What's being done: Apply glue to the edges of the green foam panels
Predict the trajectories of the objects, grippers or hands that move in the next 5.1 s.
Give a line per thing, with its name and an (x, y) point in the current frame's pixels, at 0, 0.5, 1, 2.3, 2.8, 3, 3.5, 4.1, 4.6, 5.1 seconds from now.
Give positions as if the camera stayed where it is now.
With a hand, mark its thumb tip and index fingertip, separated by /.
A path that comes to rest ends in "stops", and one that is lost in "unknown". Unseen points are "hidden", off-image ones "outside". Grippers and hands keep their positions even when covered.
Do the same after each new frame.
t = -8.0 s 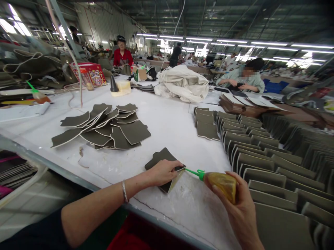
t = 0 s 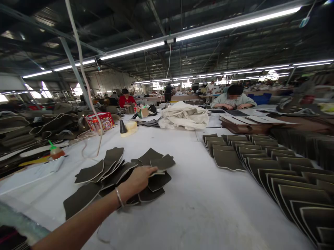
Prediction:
green foam panel: (158, 167) (181, 198) (204, 231) (198, 224) (197, 223) (198, 223) (197, 222) (197, 224) stops
left hand: (145, 176)/(158, 170) (197, 232)/(187, 192) outside/(220, 244) outside/(211, 243) outside/(213, 244) outside (218, 238)/(218, 240) (215, 240)/(219, 237) (217, 243)/(220, 238) (218, 244)/(223, 234)

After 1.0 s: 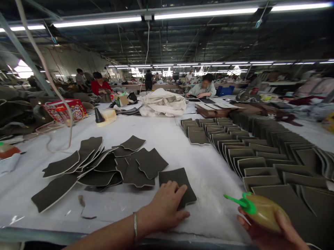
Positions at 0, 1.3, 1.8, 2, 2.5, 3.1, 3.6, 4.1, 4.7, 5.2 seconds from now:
glue bottle with green nozzle: (262, 211) (253, 212) (250, 212) (249, 212) (234, 202) (228, 198) (229, 204) (227, 205) (222, 214) (224, 216)
left hand: (185, 214)/(188, 191) (183, 201)/(182, 193) (184, 199)/(184, 194) (186, 200)/(187, 196) (187, 188)/(187, 190) (185, 190)/(188, 188) (186, 191)/(189, 189) (187, 192)/(191, 186) (186, 192)/(190, 183) (186, 192)/(189, 183)
right hand: (274, 208)/(257, 200) (252, 211)/(254, 196) unknown

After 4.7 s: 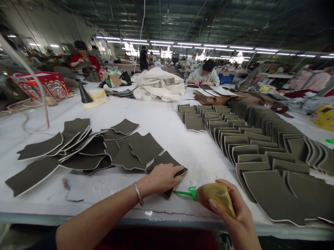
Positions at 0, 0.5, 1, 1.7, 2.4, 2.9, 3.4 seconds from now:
glue bottle with green nozzle: (215, 197) (218, 199) (214, 203) (215, 200) (213, 197) (221, 190) (213, 202)
right hand: (213, 194)/(219, 181) (213, 198)/(220, 186) (213, 201)/(218, 187) (214, 196)/(218, 183) (212, 195)/(216, 181) (216, 191)/(226, 177) (212, 199)/(218, 188)

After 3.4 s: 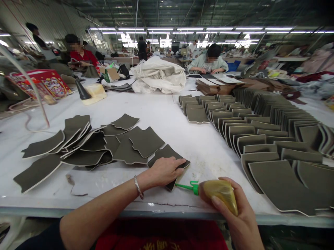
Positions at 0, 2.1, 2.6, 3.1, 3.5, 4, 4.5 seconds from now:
glue bottle with green nozzle: (217, 194) hidden hidden (252, 188) (241, 182) (208, 171) (205, 170)
green foam panel: (168, 164) (199, 118) stops
green foam panel: (147, 141) (153, 139) (159, 158) (159, 159) (157, 157) stops
left hand: (183, 169)/(186, 160) (172, 143)/(166, 133) (164, 174)/(173, 163) (161, 177)/(164, 171) (164, 170)/(167, 167) (166, 164)/(175, 161) (166, 165)/(175, 159)

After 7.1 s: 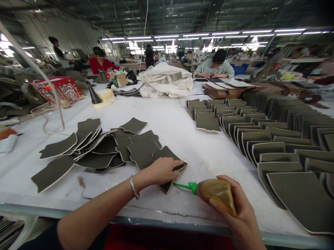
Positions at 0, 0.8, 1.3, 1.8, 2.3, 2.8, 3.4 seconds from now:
glue bottle with green nozzle: (216, 194) (211, 198) (219, 187) (221, 185) (223, 181) (217, 191) (215, 195)
right hand: (212, 196)/(219, 181) (210, 197)/(216, 179) (214, 189)/(223, 174) (215, 187)/(224, 173) (216, 182)/(228, 169) (213, 189)/(221, 177) (211, 195)/(218, 182)

